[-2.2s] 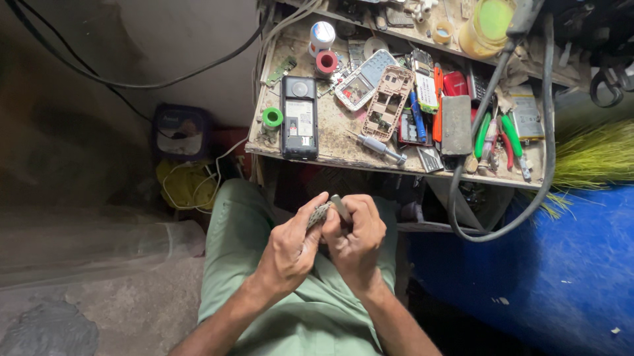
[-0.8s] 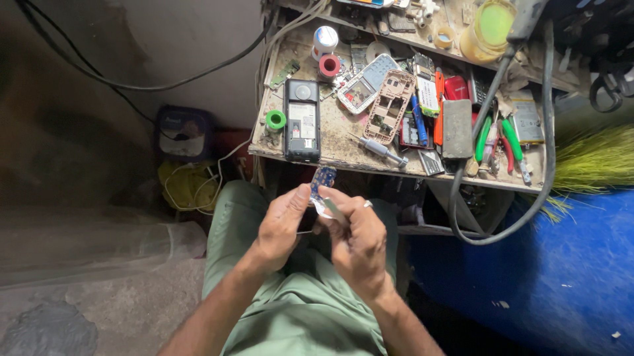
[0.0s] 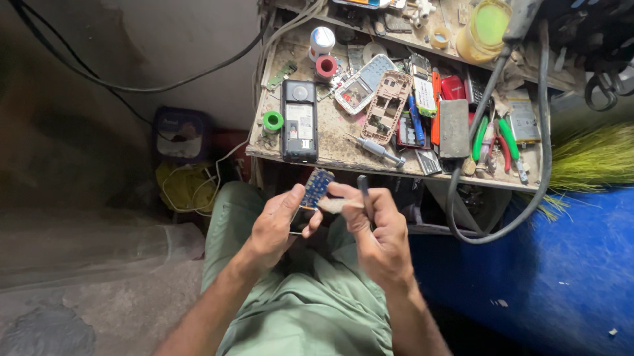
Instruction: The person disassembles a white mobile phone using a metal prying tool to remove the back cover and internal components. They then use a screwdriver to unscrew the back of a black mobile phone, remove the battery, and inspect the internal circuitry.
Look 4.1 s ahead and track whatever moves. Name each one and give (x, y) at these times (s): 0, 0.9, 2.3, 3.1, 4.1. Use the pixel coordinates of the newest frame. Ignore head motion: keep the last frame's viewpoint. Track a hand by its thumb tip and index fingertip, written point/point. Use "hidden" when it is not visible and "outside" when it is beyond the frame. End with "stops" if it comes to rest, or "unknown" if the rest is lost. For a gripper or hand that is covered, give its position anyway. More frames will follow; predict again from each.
blue circuit board: (315, 191) (309, 199) (365, 115) (354, 111) (354, 111)
metal prying tweezers: (366, 198) (417, 186) (486, 150) (325, 130) (502, 154)
black mobile phone: (299, 121) (299, 121) (299, 121) (299, 121) (298, 193)
left hand: (297, 185)/(323, 198) (312, 210)/(322, 198) (350, 92)/(365, 85) (287, 170)/(283, 145) (272, 181)/(309, 185)
right hand: (344, 210)/(342, 206) (407, 201)/(394, 197) (474, 159)/(488, 145) (319, 138)/(332, 147) (494, 161)/(509, 155)

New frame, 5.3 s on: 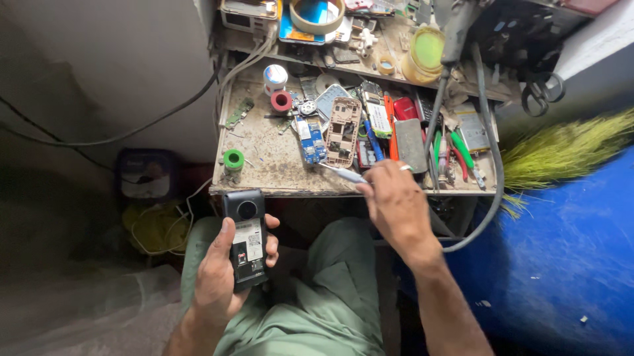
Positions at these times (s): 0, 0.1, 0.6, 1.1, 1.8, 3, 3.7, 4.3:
black mobile phone: (247, 238) (244, 237) (250, 254) (262, 268) (260, 245) (260, 185) (257, 177) (234, 230)
silver precision screwdriver: (349, 175) (362, 175) (346, 210) (298, 236) (297, 238) (308, 175) (297, 160) (280, 126)
left hand: (224, 218)/(269, 222) (223, 218)/(269, 221) (229, 220)/(268, 193) (252, 238)/(275, 202) (273, 239)/(271, 198) (278, 181)/(276, 148) (277, 177)/(272, 143) (247, 209)/(254, 175)
right hand: (359, 185)/(368, 179) (375, 185)/(385, 180) (365, 212)/(352, 215) (299, 240)/(304, 224) (301, 245)/(300, 218) (298, 177)/(297, 153) (299, 162)/(298, 147) (280, 133)/(275, 124)

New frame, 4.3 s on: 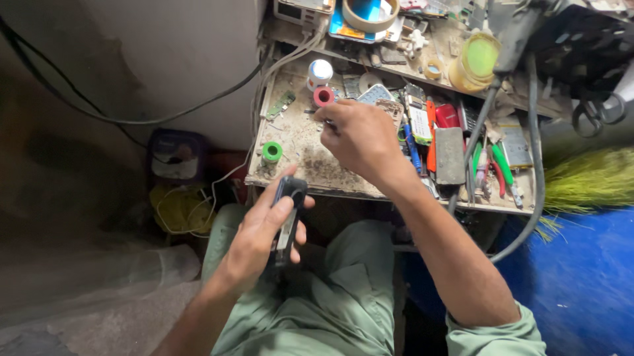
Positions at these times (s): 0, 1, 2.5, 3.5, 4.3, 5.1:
black mobile phone: (286, 220) (273, 231) (296, 188) (283, 182) stops
silver precision screwdriver: (328, 121) (332, 183) (341, 158) (355, 150) (342, 152) (341, 150)
left hand: (286, 199)/(292, 166) (247, 199)/(290, 182) (288, 170)/(305, 145) (271, 157)/(295, 136) (254, 156)/(293, 137) (264, 158)/(290, 134)
right hand: (323, 127)/(318, 117) (325, 190)/(328, 170) (334, 165)/(336, 146) (340, 155)/(344, 142) (323, 156)/(328, 144) (324, 153)/(326, 139)

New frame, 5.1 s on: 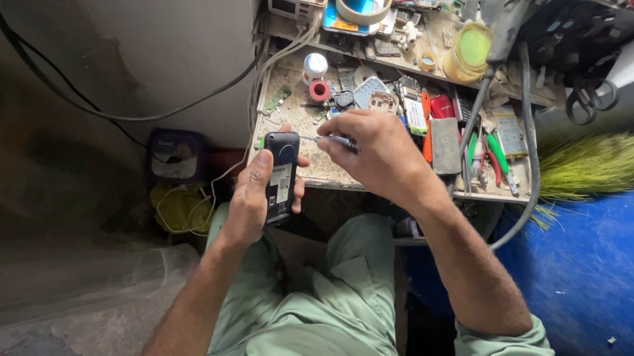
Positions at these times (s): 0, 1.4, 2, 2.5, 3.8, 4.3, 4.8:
black mobile phone: (280, 178) (280, 176) (280, 175) (266, 191) (272, 195) (280, 203) (285, 201)
silver precision screwdriver: (338, 141) (319, 140) (337, 138) (320, 120) (336, 204) (311, 228) (306, 229)
left hand: (261, 150)/(287, 127) (256, 150)/(287, 126) (260, 151)/(288, 126) (239, 164)/(272, 138) (234, 166)/(284, 151) (242, 171)/(285, 152) (263, 177)/(286, 145)
right hand: (321, 144)/(323, 130) (313, 140)/(321, 127) (326, 147)/(326, 130) (321, 124)/(313, 112) (330, 220)/(319, 197) (300, 241)/(295, 220) (296, 238)/(298, 222)

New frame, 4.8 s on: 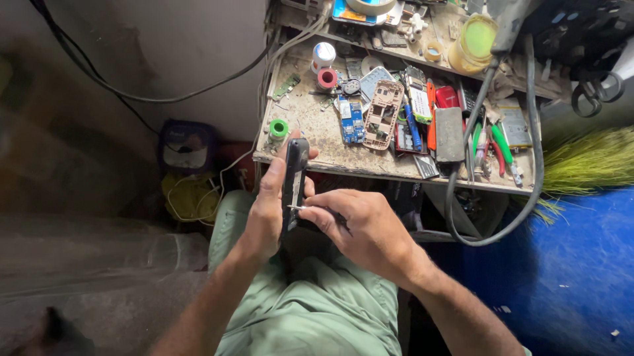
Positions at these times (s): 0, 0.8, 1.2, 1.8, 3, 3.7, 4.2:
black mobile phone: (294, 185) (266, 191) (274, 191) (294, 143) (293, 66) (291, 63) (245, 80)
silver precision screwdriver: (315, 211) (329, 207) (311, 204) (332, 173) (331, 96) (329, 94) (335, 98)
left hand: (274, 159)/(296, 132) (232, 167)/(261, 132) (249, 176)/(268, 134) (280, 128)/(289, 86) (280, 36)/(295, 5) (278, 35)/(292, 2) (211, 48)/(256, 52)
right hand: (305, 218)/(307, 204) (321, 217)/(323, 201) (316, 220)/(313, 204) (320, 181)/(331, 165) (302, 100)/(316, 82) (313, 96)/(325, 83) (336, 111)/(338, 100)

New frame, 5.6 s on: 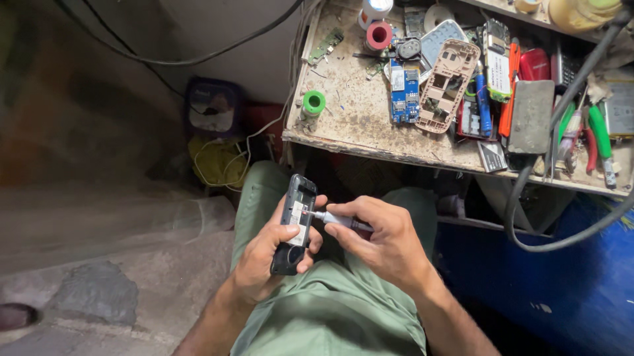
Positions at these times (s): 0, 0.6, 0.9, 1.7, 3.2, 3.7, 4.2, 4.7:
black mobile phone: (294, 224) (302, 218) (301, 208) (303, 201) (305, 201) stops
silver precision screwdriver: (339, 220) (334, 227) (327, 224) (333, 218) (325, 215) (337, 218) stops
left hand: (293, 226)/(317, 197) (304, 235)/(301, 182) (304, 234)/(299, 177) (304, 226)/(301, 171) (306, 230)/(301, 166) (306, 231)/(301, 165) (309, 229)/(302, 162) (309, 226)/(302, 160)
right hand: (331, 230)/(332, 211) (331, 237)/(324, 218) (326, 234)/(326, 223) (321, 222)/(333, 209) (324, 222)/(336, 222) (323, 228)/(341, 214) (322, 229)/(345, 211) (322, 229)/(346, 209)

